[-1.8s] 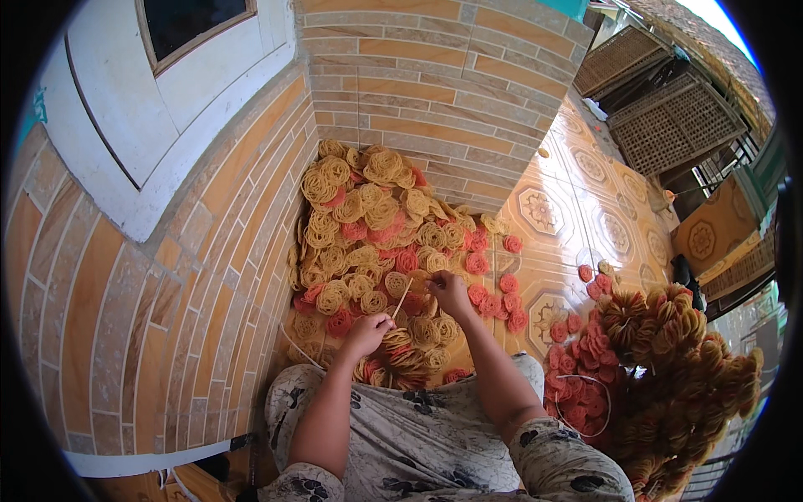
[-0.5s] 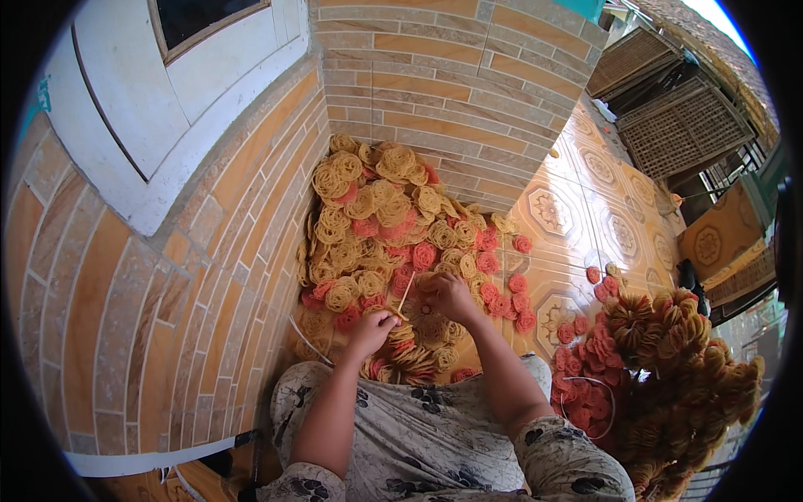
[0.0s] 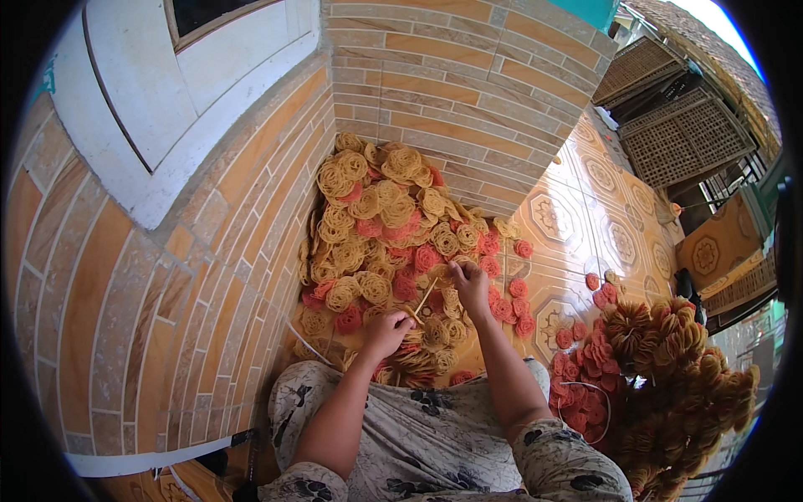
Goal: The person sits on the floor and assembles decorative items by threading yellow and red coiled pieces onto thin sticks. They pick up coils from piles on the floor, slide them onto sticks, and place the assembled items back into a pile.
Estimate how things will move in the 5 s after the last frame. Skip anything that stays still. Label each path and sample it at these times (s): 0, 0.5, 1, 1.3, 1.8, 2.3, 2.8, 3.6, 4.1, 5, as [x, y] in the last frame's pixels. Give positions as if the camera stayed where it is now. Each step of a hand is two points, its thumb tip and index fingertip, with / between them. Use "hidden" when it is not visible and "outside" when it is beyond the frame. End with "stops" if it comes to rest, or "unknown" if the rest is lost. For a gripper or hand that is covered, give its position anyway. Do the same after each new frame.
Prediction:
left hand: [413, 320]/[409, 324] [409, 317]/[408, 320] [411, 319]/[408, 323] [412, 319]/[410, 323] [412, 320]/[410, 323] [418, 320]/[416, 324] [416, 317]/[416, 322] [315, 321]/[309, 333] [314, 300]/[324, 307] [400, 330]/[403, 337]
right hand: [452, 261]/[453, 273] [426, 288]/[430, 291] [451, 272]/[456, 275] [447, 272]/[451, 274] [495, 269]/[505, 263] [453, 273]/[456, 271] [448, 284]/[449, 281] [464, 301]/[465, 306] [525, 314]/[520, 317] [447, 371]/[443, 366]

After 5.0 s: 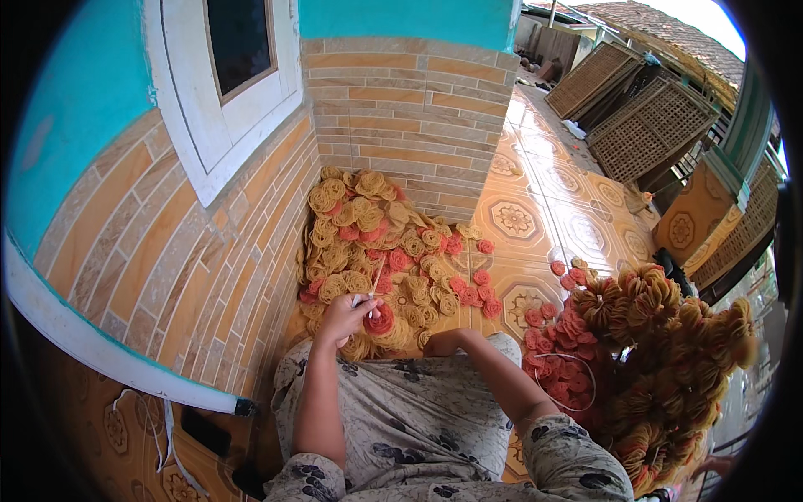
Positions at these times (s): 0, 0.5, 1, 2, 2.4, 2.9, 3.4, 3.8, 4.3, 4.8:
string of threaded yellow and red coils with stick: [383, 334] [378, 361] [372, 353] [371, 351] [393, 358] [389, 339] stops
yellow coil: hidden hidden hidden hidden hidden hidden [404, 268] [401, 273] [380, 297] hidden
left hand: [374, 303]/[378, 310] [385, 382]/[387, 387] [379, 389]/[383, 391] [394, 365]/[395, 361] [400, 333]/[402, 334] [383, 306]/[381, 309] [389, 304]/[389, 310] [387, 304]/[388, 308] [381, 303]/[382, 304] [393, 305]/[389, 306]
right hand: [427, 355]/[425, 353] [376, 306]/[377, 296] [348, 331]/[336, 314] [396, 334]/[392, 337] [402, 306]/[397, 310] [410, 287]/[409, 282] [414, 269]/[413, 275] [412, 272]/[408, 275] [399, 269]/[398, 260] [411, 265]/[415, 270]

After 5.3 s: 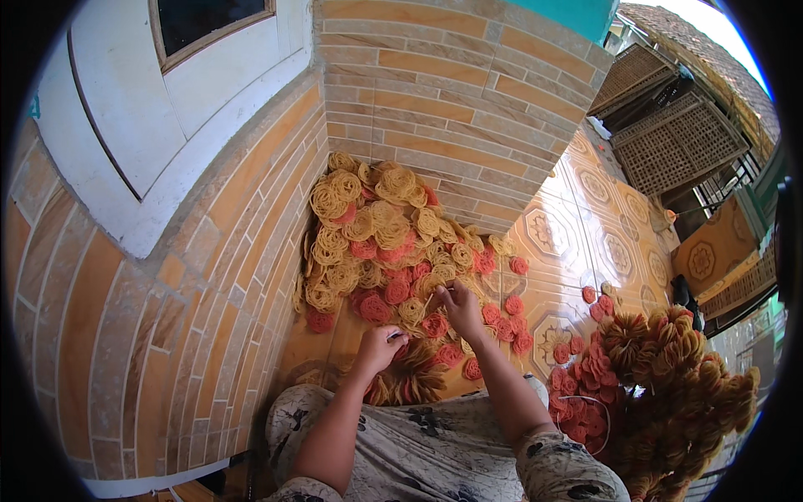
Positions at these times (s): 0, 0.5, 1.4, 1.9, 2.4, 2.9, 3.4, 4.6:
yellow coil: [430, 287] [400, 321] hidden hidden hidden hidden hidden hidden
yellow coil: hidden hidden hidden [457, 293] [434, 288] [408, 317] hidden hidden
right hand: [435, 289]/[438, 294] [419, 310]/[425, 289] [456, 302]/[455, 290] [451, 296]/[456, 285] [441, 291]/[443, 296] [432, 287]/[442, 277] [429, 299]/[428, 287] [431, 295]/[434, 284]

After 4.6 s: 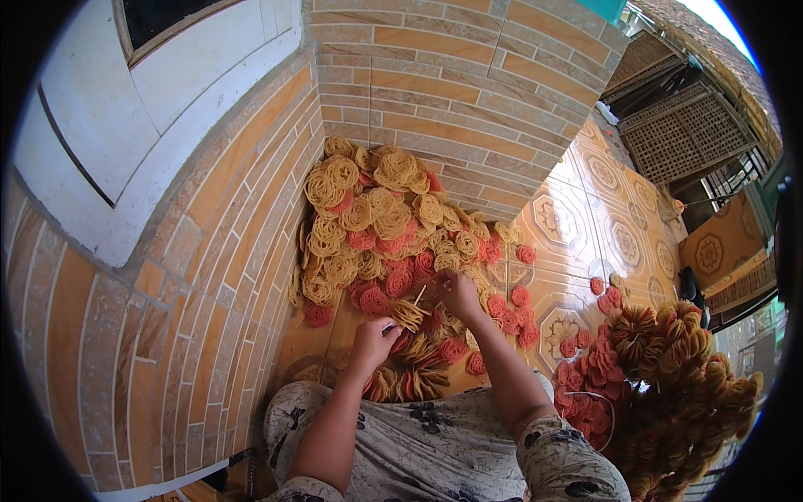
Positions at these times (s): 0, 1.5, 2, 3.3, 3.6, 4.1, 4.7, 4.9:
string of threaded yellow and red coils with stick: [414, 373] [410, 371] [409, 370] [398, 361] [402, 362] [409, 359] [421, 361] [426, 366]
red coil: hidden hidden hidden hidden [407, 264] [430, 281] [447, 308] [452, 305]
left hand: [401, 328]/[394, 325] [388, 330]/[383, 328] [395, 328]/[387, 325] [376, 315]/[371, 314] [386, 315]/[379, 314] [399, 325]/[392, 321] [420, 341]/[424, 340] [428, 344]/[428, 339]
right hand: [435, 285]/[437, 274] [425, 279]/[428, 272] [441, 278]/[450, 270] [397, 248]/[403, 240] [420, 258]/[424, 268] [442, 277]/[448, 281] [464, 308]/[466, 299] [476, 305]/[471, 299]

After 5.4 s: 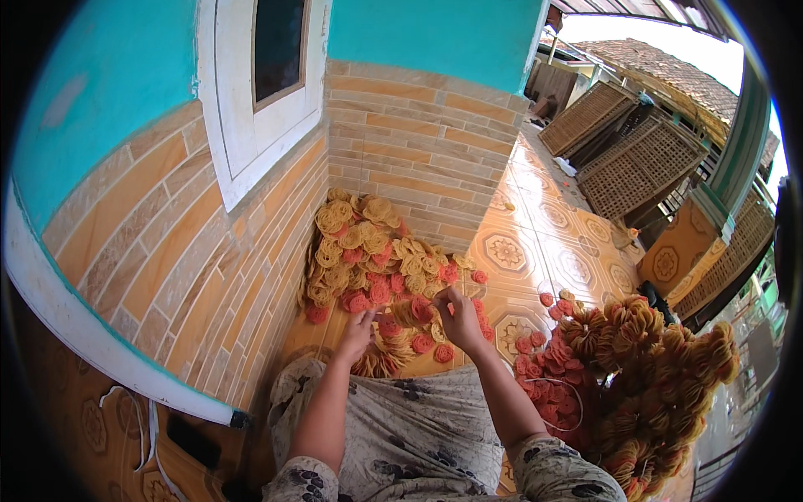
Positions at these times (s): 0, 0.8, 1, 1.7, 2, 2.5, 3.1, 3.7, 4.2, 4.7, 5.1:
string of threaded yellow and red coils with stick: [386, 351] [399, 338] [398, 340] [403, 339] [413, 340] [409, 343] [408, 344] [407, 341] [402, 342] [407, 352] [402, 344]
red coil: hidden hidden hidden hidden hidden hidden hidden hidden [445, 354] [445, 354] [454, 336]
left hand: [369, 308]/[380, 312] [286, 315]/[293, 309] [284, 321]/[292, 316] [291, 312]/[300, 313] [343, 313]/[341, 309] [339, 311]/[339, 312] [350, 313]/[349, 313] [416, 341]/[416, 329] [394, 325]/[399, 324] [402, 329]/[407, 326] [400, 331]/[402, 332]
right hand: [439, 298]/[442, 298] [492, 327]/[490, 327] [482, 333]/[482, 334] [483, 325]/[489, 327] [498, 352]/[499, 353] [482, 359]/[485, 359] [471, 359]/[478, 356] [451, 344]/[456, 337] [459, 365]/[464, 353] [455, 379]/[465, 365] [457, 333]/[457, 336]

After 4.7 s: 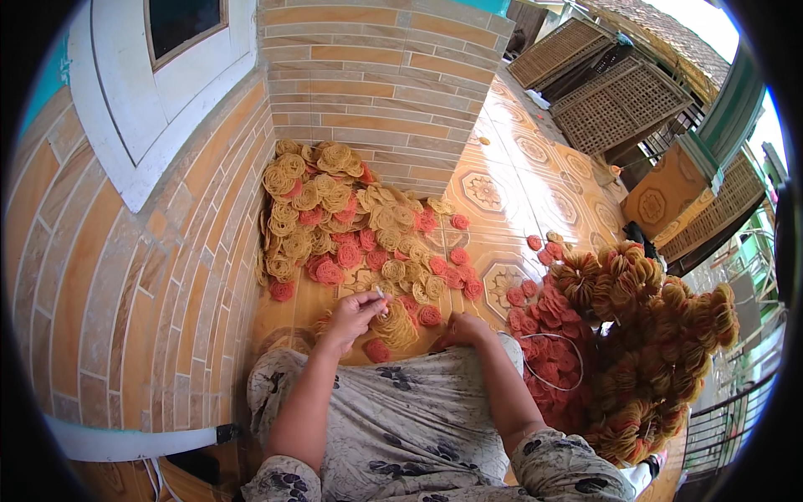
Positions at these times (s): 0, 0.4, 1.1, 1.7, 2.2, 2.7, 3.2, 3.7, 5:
string of threaded yellow and red coils with stick: [389, 326] [382, 317] [376, 335] [380, 336] [380, 337] [381, 336] [365, 316] [367, 302] [375, 323]
red coil: [429, 315] [439, 295] [403, 307] [400, 307] [404, 307] [405, 310] [397, 302] [358, 294] [399, 299]
left hand: [379, 300]/[385, 295] [378, 303]/[380, 302] [394, 308]/[395, 311] [400, 315]/[397, 313] [399, 320]/[396, 320] [395, 316]/[395, 314] [390, 298]/[393, 294] [352, 278]/[355, 281] [394, 306]/[397, 309]
right hand: [445, 341]/[453, 323] [443, 293]/[443, 295] [412, 303]/[404, 301] [411, 305]/[409, 293] [411, 311]/[412, 297] [415, 310]/[414, 302] [407, 290]/[403, 283] [382, 353]/[372, 347] [407, 302]/[399, 299]

